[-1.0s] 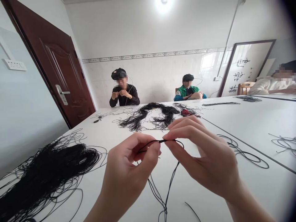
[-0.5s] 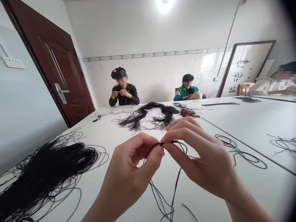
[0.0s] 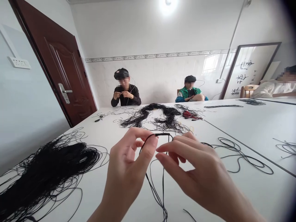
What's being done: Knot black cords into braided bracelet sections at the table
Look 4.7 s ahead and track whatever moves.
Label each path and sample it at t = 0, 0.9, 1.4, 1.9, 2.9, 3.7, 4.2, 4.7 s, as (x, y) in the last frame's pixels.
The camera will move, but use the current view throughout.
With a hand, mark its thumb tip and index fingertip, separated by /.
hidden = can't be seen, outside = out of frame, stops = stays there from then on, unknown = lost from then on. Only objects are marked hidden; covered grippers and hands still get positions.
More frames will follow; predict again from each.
black knotted bracelet cord: (161, 136) (162, 138) (151, 136) (167, 158) (189, 164) (131, 161) (152, 142) (155, 120)
left hand: (153, 136)/(158, 144) (157, 138)/(162, 148) (144, 133)/(148, 147) (144, 134)/(147, 142) (155, 138)/(159, 137) (73, 127)/(87, 170) (130, 131)/(131, 116) (150, 112)/(147, 129)
right hand: (162, 151)/(168, 160) (163, 150)/(177, 169) (158, 143)/(165, 155) (186, 139)/(188, 156) (214, 130)/(209, 143) (141, 145)/(147, 152) (153, 140)/(158, 146) (159, 116)/(161, 119)

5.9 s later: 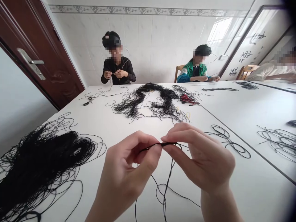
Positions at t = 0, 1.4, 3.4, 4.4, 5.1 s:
black knotted bracelet cord: (166, 146) (162, 143) (166, 167) (158, 135) (164, 144)
right hand: (165, 146)/(165, 146) (164, 141)/(165, 144) (170, 144)/(166, 152) (164, 135)/(161, 135) (171, 141)/(168, 142)

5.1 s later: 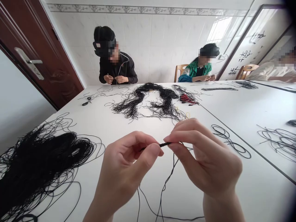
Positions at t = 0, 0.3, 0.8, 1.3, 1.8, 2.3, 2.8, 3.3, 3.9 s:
black knotted bracelet cord: (164, 146) (166, 148) (165, 151) (168, 151) (170, 152) (169, 144) (168, 142) (169, 141) (168, 151)
left hand: (157, 142)/(160, 152) (162, 144)/(163, 152) (158, 149)/(163, 157) (154, 153)/(169, 155) (157, 154)/(171, 157) (153, 147)/(164, 153) (150, 146)/(156, 154) (150, 146)/(158, 153) (156, 151)/(163, 164)
right hand: (171, 142)/(168, 144) (170, 144)/(169, 148) (169, 146)/(170, 151) (170, 149)/(171, 151) (170, 149)/(172, 152) (174, 149)/(175, 139) (193, 120)/(196, 109) (188, 139)/(192, 130) (173, 146)/(174, 149)

